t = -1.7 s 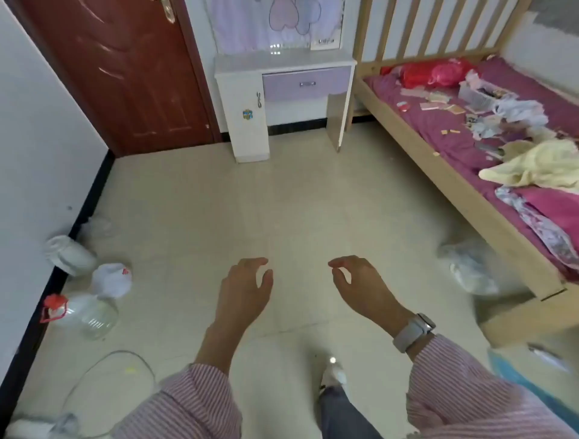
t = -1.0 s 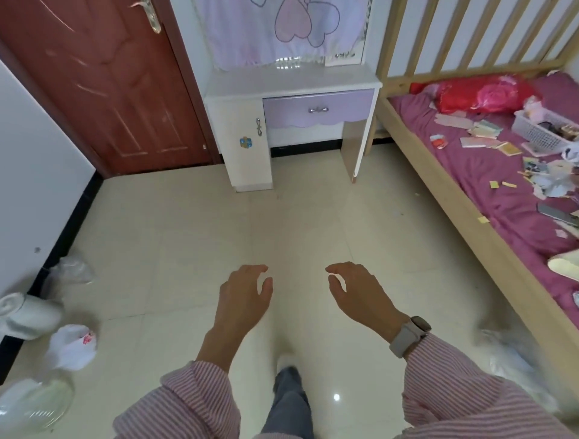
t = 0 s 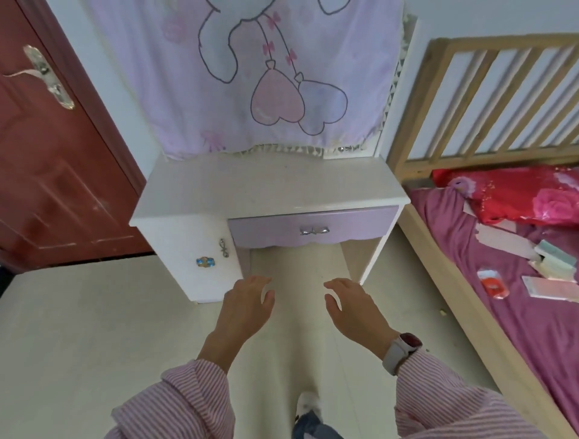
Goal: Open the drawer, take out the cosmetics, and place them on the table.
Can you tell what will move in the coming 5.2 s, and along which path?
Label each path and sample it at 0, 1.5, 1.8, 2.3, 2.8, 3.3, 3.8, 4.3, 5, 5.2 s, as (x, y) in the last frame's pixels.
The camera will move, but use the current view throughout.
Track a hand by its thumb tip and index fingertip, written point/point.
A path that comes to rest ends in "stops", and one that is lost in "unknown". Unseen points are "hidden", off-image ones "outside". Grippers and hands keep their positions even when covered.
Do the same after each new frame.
lavender-front drawer: (314, 228) (319, 233) (320, 239) (316, 233) (318, 237) (322, 252) stops
white square eyeshadow palette: hidden hidden hidden (300, 179) (300, 179) (300, 179) (300, 179) (300, 202) (297, 201) (292, 193)
peach cosmetic tube: hidden hidden hidden (314, 226) (314, 226) (314, 226) (314, 226) (314, 258) (314, 262) (313, 254)
left hand: (271, 290)/(270, 275) (278, 207)/(276, 200) (277, 210)/(274, 203) (291, 236)/(287, 237) (290, 239)/(285, 241) (296, 257)/(291, 260) (296, 246)/(292, 246) (298, 250)/(288, 233) (291, 242)/(289, 235) (287, 235)/(282, 229)
right hand: (327, 295)/(323, 282) (321, 249)/(318, 243) (317, 244)/(318, 247) (324, 235)/(319, 238) (330, 241)/(332, 235) (337, 265)/(337, 258) (327, 243)/(323, 243) (321, 263)/(318, 253) (328, 259)/(323, 253) (315, 252)/(311, 244)

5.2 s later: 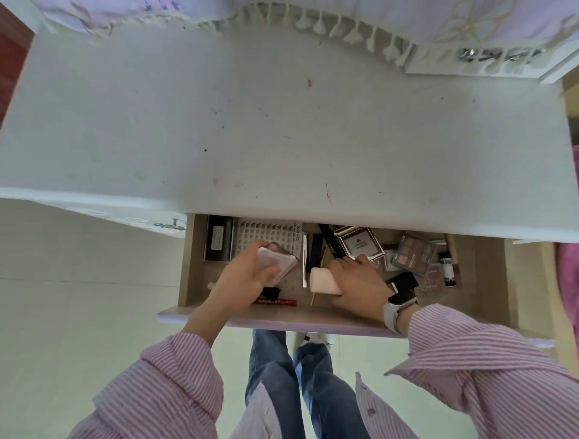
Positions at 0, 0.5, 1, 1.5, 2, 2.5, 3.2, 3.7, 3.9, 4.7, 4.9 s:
white square eyeshadow palette: (275, 264) (121, 117) (90, 27) (104, 20) (143, 17) (146, 19) (160, 20) (164, 24) stops
tan eyeshadow palette: (279, 251) (199, 162) (152, 85) (158, 81) (165, 76) (166, 76) (163, 69) (143, 56) (131, 61) stops
peach cosmetic tube: (327, 281) (228, 136) (182, 50) (204, 67) (202, 32) (209, 44) (212, 61) stops
pink lip gloss: hidden (210, 140) (159, 62) (160, 63) (177, 63) (182, 72) (178, 69) (176, 59) stops
thin black makeup brush: hidden (253, 196) (181, 76) (178, 68) (192, 57) (201, 63) (192, 65) stops
red makeup pencil: (276, 301) (276, 301) (276, 301) (276, 301) (276, 301) (276, 301) (276, 301) (276, 301) (276, 301) (251, 298) (253, 302)
beige foundation bottle with black cap: (250, 277) (250, 277) (250, 277) (250, 277) (250, 277) (250, 277) (250, 277) (250, 277) (250, 277) (252, 282) (258, 287)
left hand: (279, 265)/(273, 246) (174, 136)/(161, 122) (121, 43)/(105, 38) (135, 52)/(131, 29) (158, 40)/(154, 28) (151, 52)/(147, 24) (167, 61)/(159, 7) (136, 58)/(133, 32) (165, 132)/(165, 108) (230, 295)/(230, 273) (234, 295)/(229, 290)
right hand: (328, 293)/(326, 268) (201, 147)/(224, 148) (162, 52)/(174, 57) (193, 49)/(212, 28) (179, 62)/(187, 40) (193, 67)/(211, 44) (182, 80)/(176, 52) (191, 84)/(186, 64) (208, 150)/(200, 133) (262, 293)/(270, 283) (267, 299)/(276, 295)

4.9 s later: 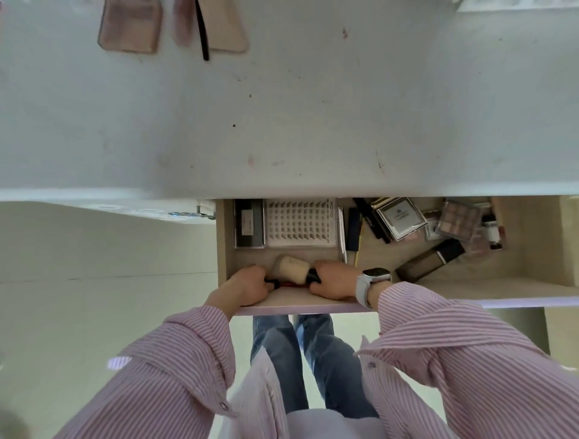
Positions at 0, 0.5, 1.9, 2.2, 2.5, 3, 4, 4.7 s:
small concealer tube with black cap: (271, 283) (260, 263) outside (268, 3) (271, 15) stops
red makeup pencil: (293, 285) hidden (294, 32) stops
beige foundation bottle with black cap: (298, 271) (307, 273) outside outside (310, 2) stops
dark rectangular case with label: (249, 223) (249, 223) (249, 223) (249, 223) (249, 219) (248, 212) (289, 242) (362, 90)
navy lipstick with white and gold pencils: (352, 229) (352, 229) (352, 229) (352, 229) (352, 229) (351, 228) (346, 232) (435, 99)
left hand: (273, 281)/(266, 276) (259, 261)/(263, 251) outside (278, 31)/outside (295, 165)/(303, 141) (274, 241)/(252, 215) (290, 263)/(274, 220) (379, 111)/(348, 65)
right hand: (309, 281)/(316, 276) (324, 281)/(320, 270) (309, 14)/(322, 29) (313, 26)/(337, 11) (342, 129)/(339, 103) (339, 239)/(370, 225) (357, 240)/(358, 231) (413, 118)/(421, 112)

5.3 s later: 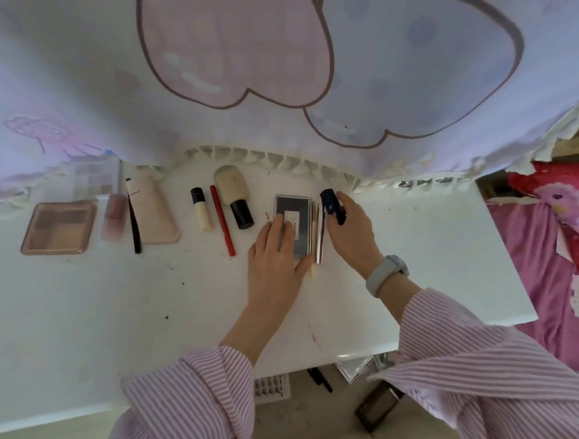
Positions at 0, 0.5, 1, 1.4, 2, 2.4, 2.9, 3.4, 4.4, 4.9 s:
navy lipstick with white and gold pencils: (329, 210) (324, 223) stops
clear false eyelash tray: (271, 388) (271, 388) (271, 388) (254, 377) (262, 402) (282, 414) (363, 286) (376, 231) (371, 234) (371, 234)
pair of black eyeliner pens: (319, 378) (319, 378) (319, 378) (309, 368) (298, 371) (317, 393) (415, 272) (415, 235) (408, 236) (408, 236)
left hand: (305, 260)/(286, 229) (323, 272)/(309, 234) (322, 335)/(317, 307) (262, 422)/(259, 378) (264, 423)/(255, 359) (278, 423)/(273, 400) (345, 280)/(327, 255) (386, 272)/(379, 232) (396, 365)/(408, 347) (352, 365)/(349, 348)
right hand: (332, 213)/(334, 190) (340, 231)/(331, 209) (358, 288)/(343, 271) (328, 390)/(316, 364) (324, 391)/(316, 377) (334, 404)/(325, 386) (416, 288)/(410, 269) (420, 247)/(414, 226) (447, 326)/(430, 317) (394, 393)/(383, 370)

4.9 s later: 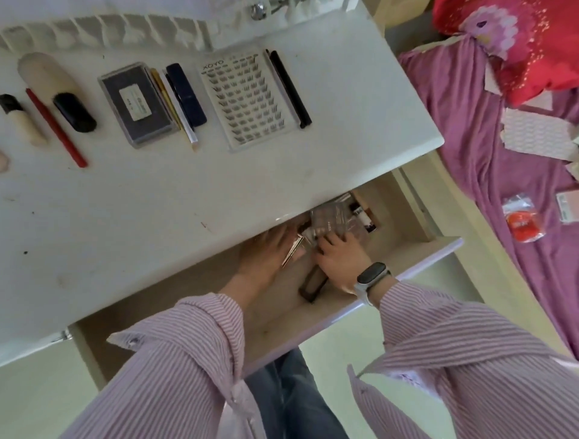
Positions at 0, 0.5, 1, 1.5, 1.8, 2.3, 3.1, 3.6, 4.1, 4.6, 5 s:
silver square compact: (289, 248) (288, 264) (305, 252) (301, 264) (268, 281) (36, 257) outside outside outside stops
small pink blush case: (298, 253) (298, 253) hidden hidden hidden hidden outside outside stops
tall brown bottle with black cap: (317, 281) (334, 263) (341, 249) (348, 245) (322, 239) (126, 213) (2, 229) outside stops
slim gold tube: (268, 237) (268, 237) (268, 237) (268, 237) (268, 237) (268, 237) (268, 237) (268, 237) (268, 237) (271, 235) (284, 253)
left hand: (285, 252)/(281, 239) (288, 289)/(280, 247) (309, 278)/(291, 238) (318, 275)/(304, 236) (271, 310)/(266, 250) (60, 272)/outside outside outside (87, 328)/(81, 296) (279, 264)/(269, 226) (278, 270)/(272, 258)
right hand: (328, 263)/(317, 247) (343, 263)/(338, 243) (350, 254)/(350, 236) (356, 250)/(353, 231) (329, 257)/(330, 239) (123, 226)/(136, 205) outside outside (169, 296)/(158, 283) (346, 226)/(355, 227) (322, 227)/(346, 210)

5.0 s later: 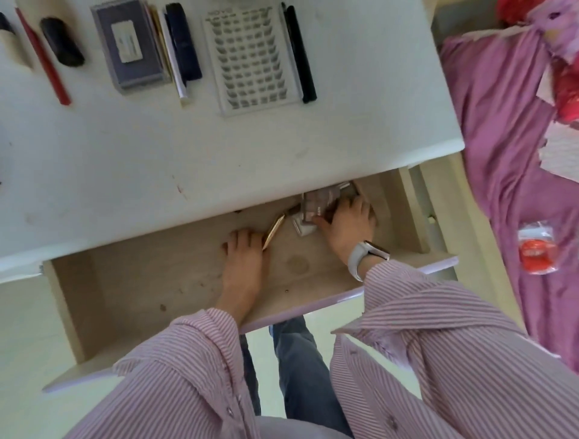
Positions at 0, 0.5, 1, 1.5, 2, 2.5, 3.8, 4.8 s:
slim gold tube: (273, 232) (261, 231) (308, 214) (313, 233) (245, 250) (65, 168) (43, 120) (47, 118)
slim brown tube with silver cap: (297, 208) (297, 208) (333, 186) (337, 213) (244, 242) outside (7, 124) (65, 128)
nine-pan eyeshadow palette: (319, 205) (314, 235) (332, 245) (353, 243) (307, 231) (116, 135) (130, 128) (142, 123)
small clear pink palette: hidden hidden hidden hidden (300, 259) (124, 167) (78, 138) (89, 133)
left hand: (260, 248)/(257, 235) (252, 246)/(248, 232) (309, 231)/(297, 196) (312, 239)/(302, 229) (252, 266)/(240, 261) (58, 175)/(49, 170) (50, 169)/outside (59, 166)/outside
right hand: (314, 214)/(344, 201) (324, 235)/(323, 214) (341, 245)/(336, 228) (359, 244)/(354, 227) (311, 234)/(309, 221) (125, 133)/(138, 134) (158, 160)/(160, 116) (133, 172)/(109, 125)

